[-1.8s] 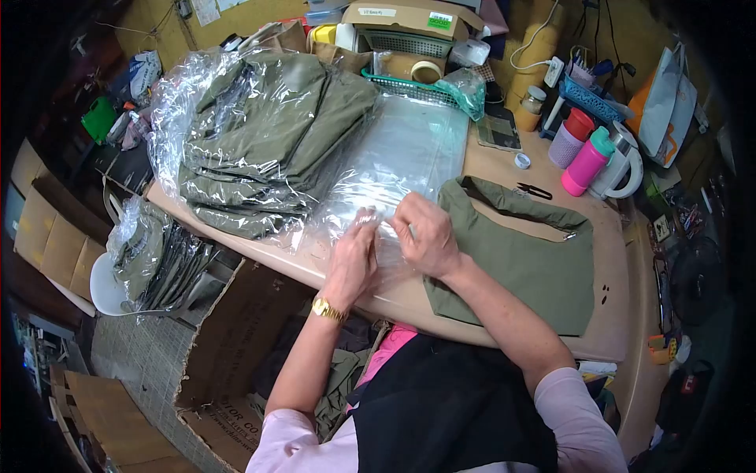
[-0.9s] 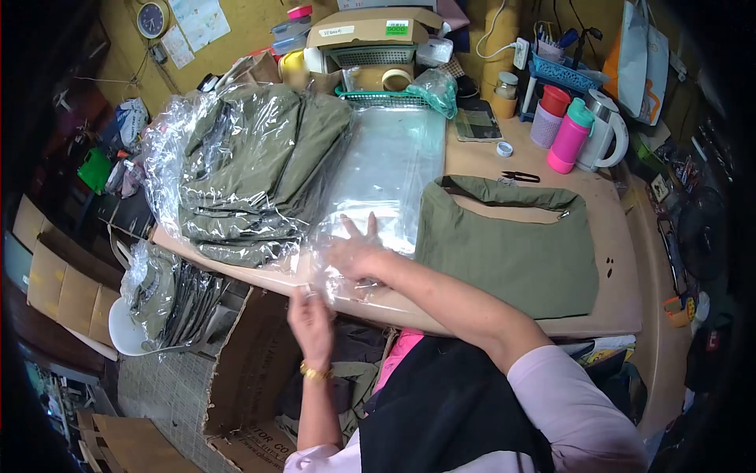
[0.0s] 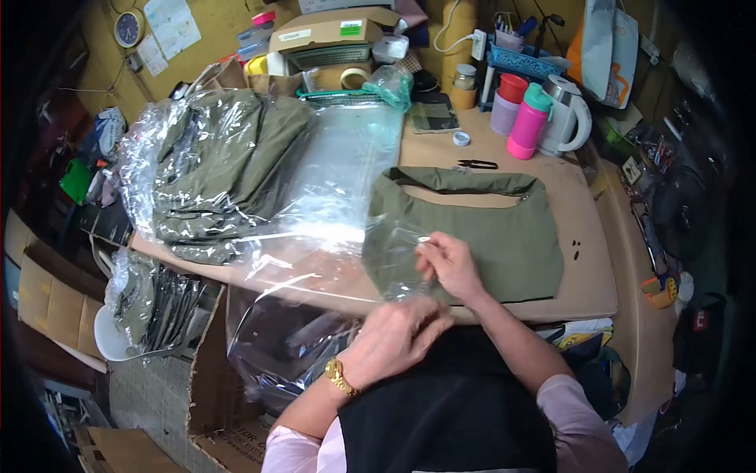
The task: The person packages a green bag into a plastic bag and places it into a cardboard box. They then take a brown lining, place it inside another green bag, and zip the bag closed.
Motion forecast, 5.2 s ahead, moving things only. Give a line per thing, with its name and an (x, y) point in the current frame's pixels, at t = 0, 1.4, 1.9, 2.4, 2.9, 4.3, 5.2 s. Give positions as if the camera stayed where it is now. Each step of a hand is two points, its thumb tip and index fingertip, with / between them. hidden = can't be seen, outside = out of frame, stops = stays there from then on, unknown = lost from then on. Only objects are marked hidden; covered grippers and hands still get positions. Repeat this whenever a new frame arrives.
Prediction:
clear plastic bag: (325, 302) (455, 309) (457, 310) (458, 312) (460, 311) (453, 312) (460, 303)
left hand: (441, 321)/(431, 278) (426, 252)/(427, 259) (428, 252)/(430, 251) (430, 255)/(428, 258) (429, 255)/(427, 258) (420, 247)/(420, 262) (387, 219)/(393, 233)
right hand: (418, 245)/(413, 253) (442, 256)/(450, 263) (442, 259)/(447, 263) (438, 268)/(446, 266) (440, 262)/(444, 265) (434, 271)/(440, 271) (519, 304)/(507, 299)

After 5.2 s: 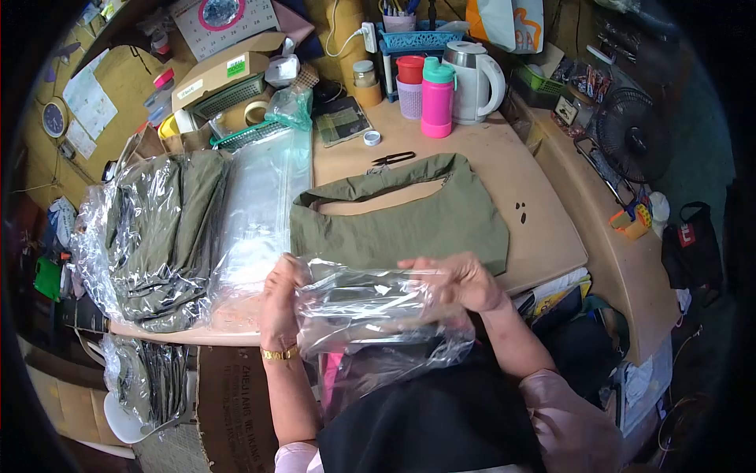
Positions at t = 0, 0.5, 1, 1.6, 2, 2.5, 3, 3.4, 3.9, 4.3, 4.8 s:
clear plastic bag: (378, 319) (358, 336) (335, 330) (379, 311) (377, 299) (381, 292) (360, 306) (377, 283) (386, 293) (399, 297) (328, 239)
left hand: (288, 256)/(300, 266) (230, 263)/(252, 255) (218, 277)/(235, 271) (255, 308)/(273, 301) (273, 319)/(283, 304) (308, 348)/(316, 320) (278, 325)/(286, 323) (298, 292)/(312, 281) (316, 321)/(326, 312) (321, 366)/(346, 332) (198, 283)/(199, 270)
right hand: (440, 305)/(427, 303) (432, 329)/(435, 327) (443, 322)/(453, 319) (485, 218)/(484, 234) (472, 220)/(466, 237) (481, 213)/(459, 229) (495, 197)/(477, 213) (474, 197)/(461, 214) (499, 213)/(476, 218) (512, 198)/(504, 233) (499, 182)/(468, 162)

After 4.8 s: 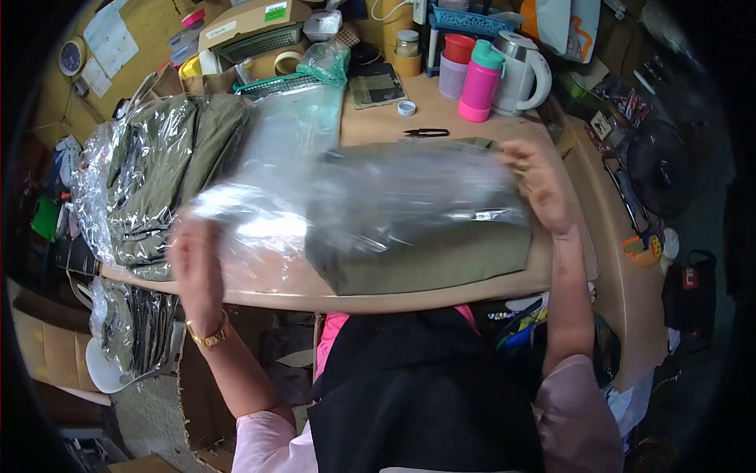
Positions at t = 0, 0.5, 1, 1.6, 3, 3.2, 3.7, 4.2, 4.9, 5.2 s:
clear plastic bag: (354, 203) (343, 176) (396, 192) (286, 188) (402, 179) (388, 217) (365, 223) (393, 269) (434, 244) (449, 229)
olive green fabric bag: (419, 225) (420, 242) (446, 256) (386, 222) (434, 245) (432, 231) (420, 237) (418, 272) (415, 255) (451, 239)
left hand: (202, 232)/(204, 218) (402, 267)/(373, 241) (355, 250)/(336, 234) (275, 242)/(278, 228) (357, 256)/(405, 217) (438, 282)/(479, 207) (396, 316)/(416, 241) (424, 168)/(393, 148) (546, 225)/(550, 218) (482, 365)/(511, 260)
right hand: (551, 180)/(520, 152) (496, 299)/(478, 274) (463, 238)/(450, 227) (356, 230)/(345, 212) (431, 189)/(421, 168) (418, 168)/(406, 158) (365, 256)/(343, 228) (346, 270)/(347, 216) (348, 262)/(341, 213) (419, 207)/(434, 159)

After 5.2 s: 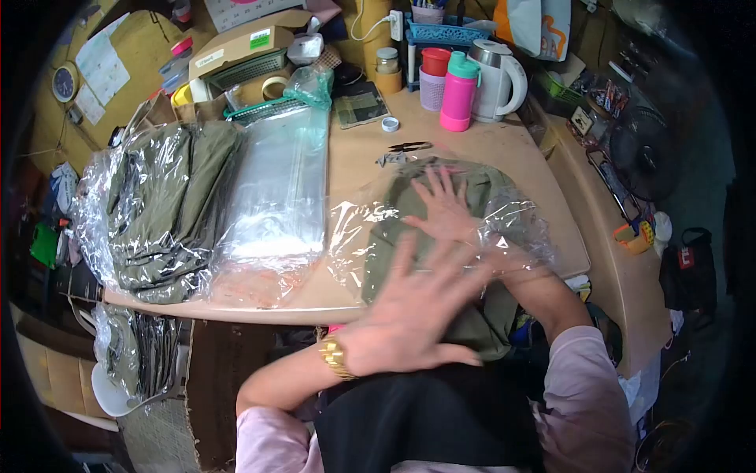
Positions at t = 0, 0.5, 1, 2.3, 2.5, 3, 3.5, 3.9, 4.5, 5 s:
clear plastic bag: (437, 236) (454, 235) (452, 238) (439, 242) stops
olive green fabric bag: (439, 246) (454, 235) (448, 225) (424, 227) stops
left hand: (473, 358)/(490, 256) (407, 317)/(401, 291) (451, 369)/(464, 324) outside (380, 470)/(401, 463) (408, 432)/(414, 425) outside (378, 424)/(403, 423) (393, 390)/(403, 382) (452, 372)/(473, 352)
right hand: (407, 218)/(418, 171) (396, 245)/(386, 210) (373, 210)/(375, 185) unknown

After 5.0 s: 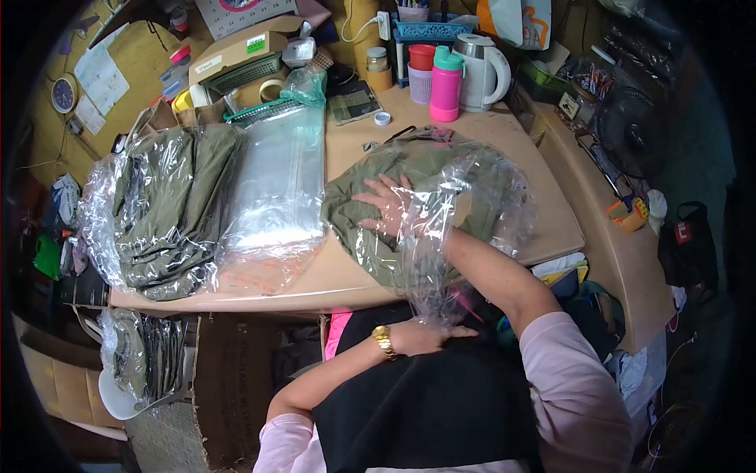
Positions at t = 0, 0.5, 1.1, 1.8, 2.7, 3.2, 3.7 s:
left hand: (453, 347)/(473, 327) (473, 354)/(487, 348) (481, 336)/(480, 333) (445, 350)/(447, 348) (359, 425)/(396, 455) (394, 431)/(417, 428) (410, 407)/(406, 412)

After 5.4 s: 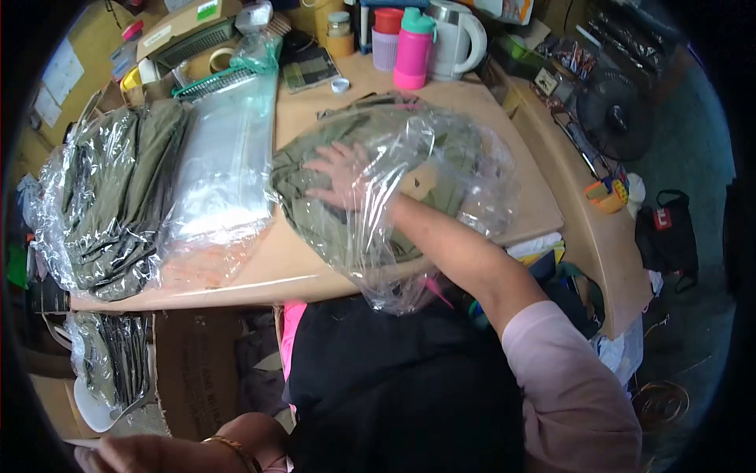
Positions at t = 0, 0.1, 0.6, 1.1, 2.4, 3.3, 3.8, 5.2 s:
clear plastic bag: hidden (394, 195) (396, 194) (387, 189) (405, 210) (414, 223) (401, 222) (392, 220)
olive green fabric bag: hidden (373, 183) (370, 183) (363, 176) (380, 188) (404, 220) (395, 212) (370, 213)

